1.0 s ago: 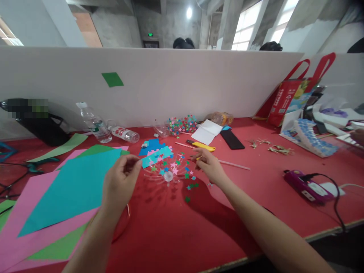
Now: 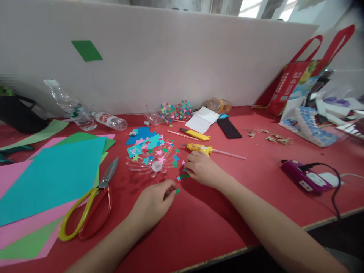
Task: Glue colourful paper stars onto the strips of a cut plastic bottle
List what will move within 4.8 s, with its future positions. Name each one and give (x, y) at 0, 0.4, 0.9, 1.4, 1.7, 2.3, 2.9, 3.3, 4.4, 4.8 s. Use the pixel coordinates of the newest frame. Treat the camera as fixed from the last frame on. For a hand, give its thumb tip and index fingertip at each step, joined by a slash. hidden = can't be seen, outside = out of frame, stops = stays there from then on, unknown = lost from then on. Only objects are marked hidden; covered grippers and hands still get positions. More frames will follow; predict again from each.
yellow hot glue gun: (202, 149) (202, 149) (202, 149) (202, 149) (202, 149) (202, 149) (202, 149) (204, 152) (196, 157) (181, 182)
small red paper star: hidden hidden hidden hidden hidden hidden (172, 184) (165, 180) (148, 164) (155, 171)
left hand: (174, 191)/(175, 193) (173, 190)/(175, 190) (174, 190)/(175, 192) (174, 188)/(180, 180) (173, 187)/(178, 181) (178, 189)/(179, 195) (172, 183)/(174, 190) (159, 182)/(162, 187) (147, 170)/(151, 173) (169, 192)/(177, 194)
right hand: (186, 171)/(187, 171) (182, 181)/(181, 182) (182, 178)/(183, 181) (188, 175)/(188, 175) (184, 173)/(184, 172) (191, 161)/(191, 164) (178, 190)/(173, 190) (203, 149)/(211, 156) (186, 171)/(185, 166) (176, 188)/(178, 189)

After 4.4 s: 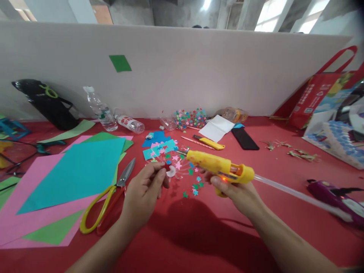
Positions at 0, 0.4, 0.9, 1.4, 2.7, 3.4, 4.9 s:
yellow hot glue gun: (221, 166) (206, 190) (202, 209) (206, 190) (208, 186) (208, 186) (219, 150)
small red paper star: (167, 168) (173, 175) (182, 185) (191, 196) (168, 173) (168, 173) (191, 196)
left hand: (166, 173)/(169, 177) (185, 198)/(193, 201) (188, 199)/(184, 215) (189, 198)/(192, 210) (164, 174)/(168, 183) (163, 175)/(168, 184) (188, 195)/(186, 209)
right hand: (206, 179)/(203, 174) (194, 195)/(196, 196) (197, 203)/(192, 198) (194, 191)/(197, 197) (195, 195)/(195, 194) (195, 199)/(191, 183) (216, 158)/(217, 160)

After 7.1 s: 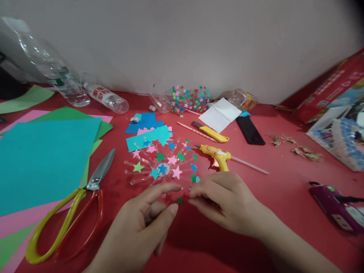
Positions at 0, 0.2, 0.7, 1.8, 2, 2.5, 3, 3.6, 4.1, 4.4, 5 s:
small red paper star: (187, 193) (186, 192) (184, 192) (180, 187) (179, 186) (178, 182) stops
left hand: (179, 201)/(178, 187) (180, 203)/(179, 189) (180, 204)/(182, 194) (179, 196)/(179, 182) (178, 195)/(180, 182) (175, 193)/(177, 183) (173, 196)/(175, 180) (171, 198)/(171, 175) (171, 199)/(172, 175) (172, 199)/(173, 176) (173, 200)/(174, 178)
right hand: (193, 198)/(192, 201) (191, 198)/(191, 201) (190, 195)/(189, 200) (187, 196)/(181, 191) (185, 197)/(182, 186) (186, 197)/(181, 181) (189, 200)/(180, 181) (190, 198)/(181, 181) (189, 198)/(182, 181) (190, 197)/(182, 181) (187, 197)/(181, 182)

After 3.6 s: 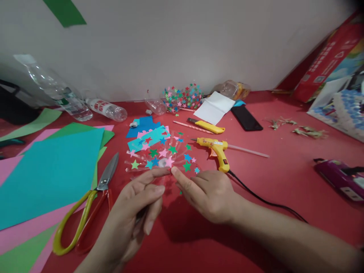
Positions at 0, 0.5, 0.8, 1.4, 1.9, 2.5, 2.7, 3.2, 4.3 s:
cut plastic bottle with star-covered splayed strips: (162, 158) (162, 158) (162, 158) (162, 158) (162, 158) (166, 156) (166, 157) (164, 156) (169, 156)
small red paper star: (171, 171) (172, 170) (172, 170) (171, 171) (173, 173) (176, 178) (177, 177) (174, 174) hidden
left hand: (165, 183)/(168, 167) (166, 184)/(169, 167) (167, 184)/(169, 167) (167, 184)/(170, 169) (172, 179)/(172, 171) (175, 184)/(176, 176) (174, 186)/(175, 175) (166, 187)/(169, 167) (137, 158)/(138, 143)
right hand: (187, 184)/(175, 170) (185, 184)/(176, 169) (186, 183)/(176, 169) (184, 184)/(175, 170) (185, 184)/(178, 173) (181, 177)/(179, 179) (181, 175)/(179, 178) (185, 169)/(180, 166) (197, 149)/(194, 146)

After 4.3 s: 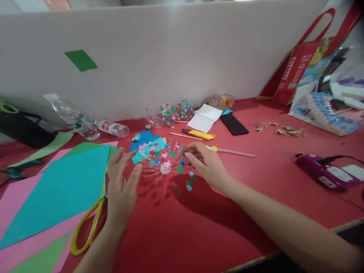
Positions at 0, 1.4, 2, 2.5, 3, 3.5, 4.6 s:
small red paper star: hidden hidden hidden hidden (174, 184) (172, 196) (131, 172)
left hand: (139, 165)/(140, 154) (141, 171)/(145, 164) (132, 176)/(136, 170) (149, 185)/(154, 178) (171, 195)/(169, 210) (170, 195)/(172, 207) (126, 171)/(129, 179)
right hand: (187, 154)/(185, 152) (195, 157)/(194, 160) (194, 179)/(195, 182) (186, 188)/(189, 192) (180, 187)/(178, 191) (175, 195)/(175, 194) (208, 156)/(215, 161)

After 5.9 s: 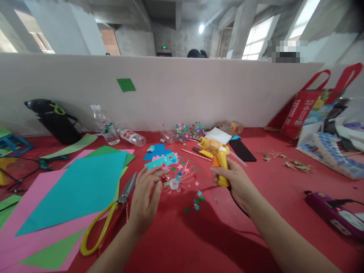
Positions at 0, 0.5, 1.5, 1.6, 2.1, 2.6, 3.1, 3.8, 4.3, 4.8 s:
yellow hot glue gun: (217, 150) (184, 150) (180, 154) (179, 155) (183, 151) (193, 143) (213, 190) (208, 200) stops
small red paper star: (169, 170) (170, 173) (170, 172) (170, 173) (165, 170) (155, 177) (166, 185) (169, 188) stops
left hand: (160, 183)/(168, 179) (161, 184)/(166, 189) (159, 183)/(165, 185) (160, 184)/(165, 188) (155, 181)/(163, 179) (150, 181)/(153, 186) (160, 188)/(163, 196) (165, 190)/(167, 198) stops
right hand: (208, 166)/(213, 165) (182, 171)/(188, 166) (184, 175)/(187, 167) (184, 175)/(185, 168) (185, 172)/(187, 165) (192, 164)/(195, 160) (203, 203)/(205, 201) (199, 209)/(208, 213) stops

